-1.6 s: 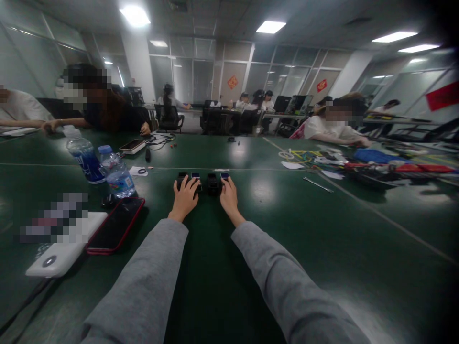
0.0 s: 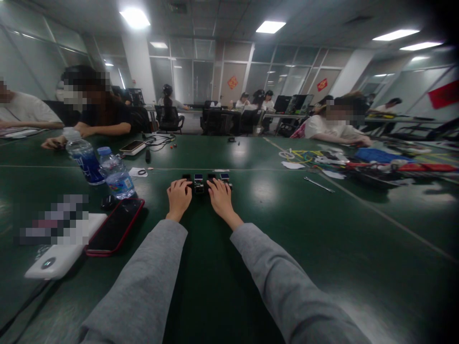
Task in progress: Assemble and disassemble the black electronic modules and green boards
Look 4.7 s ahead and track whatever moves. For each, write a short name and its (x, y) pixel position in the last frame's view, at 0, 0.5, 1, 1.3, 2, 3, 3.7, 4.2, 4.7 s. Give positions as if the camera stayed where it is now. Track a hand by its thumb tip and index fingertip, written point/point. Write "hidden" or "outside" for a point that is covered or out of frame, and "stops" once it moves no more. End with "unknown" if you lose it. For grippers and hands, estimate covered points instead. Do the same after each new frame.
left hand: (188, 186)/(192, 183) (198, 189)/(196, 183) (199, 193)/(197, 184) (199, 193)/(198, 186) (195, 193)/(195, 188) (197, 193)/(197, 190) (194, 191)/(194, 184) (195, 190)/(195, 184) (200, 194)/(200, 185)
right hand: (212, 189)/(209, 181) (208, 190)/(206, 182) (204, 194)/(204, 184) stops

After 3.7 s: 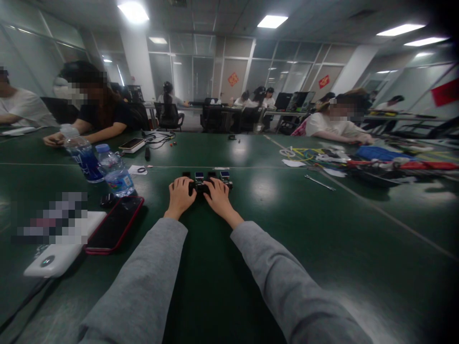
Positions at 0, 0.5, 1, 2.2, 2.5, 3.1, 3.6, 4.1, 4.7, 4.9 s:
left hand: (194, 189)/(194, 182) (195, 188)/(195, 182) (200, 192)/(200, 183) (183, 179)/(182, 174) (180, 181)/(180, 178) (180, 180)/(182, 179) (180, 180)/(182, 179) (181, 180)/(182, 179) (192, 183)/(187, 177) unknown
right hand: (208, 192)/(205, 183) (208, 193)/(205, 183) (207, 193)/(203, 183) (240, 185)/(237, 177) (232, 184)/(227, 181) (230, 183)/(227, 181) (217, 187)/(214, 183) (217, 187)/(215, 182) (208, 194)/(203, 186) (208, 194)/(204, 186)

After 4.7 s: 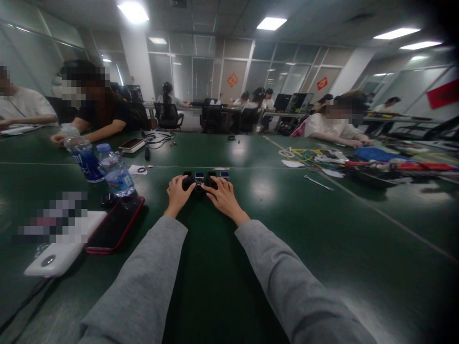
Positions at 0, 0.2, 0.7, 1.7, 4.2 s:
right hand: (209, 194)/(203, 186) (209, 194)/(204, 186) (234, 181)/(233, 176) (224, 189)/(226, 178) unknown

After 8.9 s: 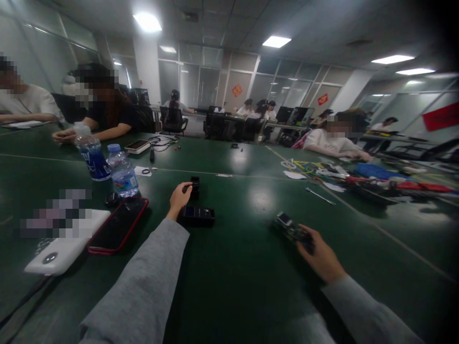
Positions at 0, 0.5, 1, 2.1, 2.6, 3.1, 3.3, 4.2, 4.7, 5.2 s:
black module casing: (194, 187) (196, 187) (207, 190) hidden hidden hidden hidden hidden hidden hidden
black module casing: hidden hidden hidden hidden hidden hidden (282, 228) (211, 189) stops

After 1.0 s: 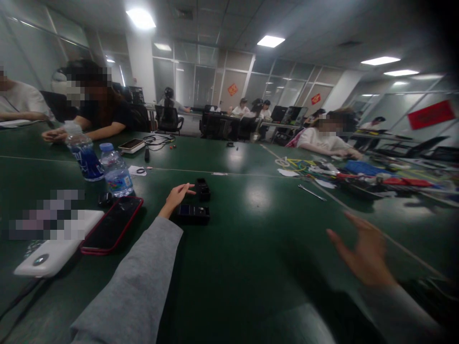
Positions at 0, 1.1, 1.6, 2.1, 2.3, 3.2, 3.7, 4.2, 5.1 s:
black module casing: (193, 214) (193, 214) (193, 214) (193, 214) (193, 214) (193, 214) (193, 214) (193, 212) (231, 191)
black module casing: hidden hidden hidden hidden (275, 225) (206, 188) stops

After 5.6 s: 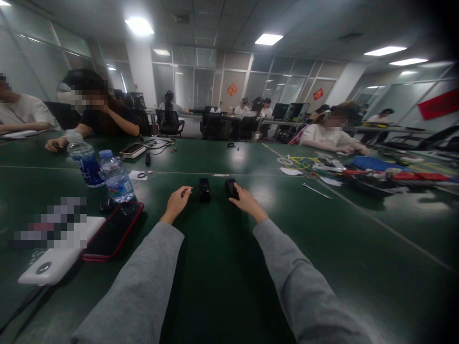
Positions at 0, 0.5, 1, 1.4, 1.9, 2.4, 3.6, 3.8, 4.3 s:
black module casing: (232, 189) (232, 188) (232, 188) (232, 187) (229, 188) (235, 182) (216, 189) stops
black module casing: (204, 189) (204, 189) (204, 189) (204, 188) (204, 187) (185, 180) (195, 187) (196, 188) hidden
left hand: (190, 189)/(192, 188) (214, 200)/(208, 182) (211, 200)/(207, 185) (213, 200)/(206, 183) (211, 199)/(207, 184) (194, 189)/(187, 176) unknown
right hand: (231, 199)/(235, 184) (230, 197)/(236, 184) (229, 195)/(236, 183) (230, 196)/(237, 184) (229, 196)/(235, 185) (233, 189)/(242, 178) (217, 198)/(218, 187) stops

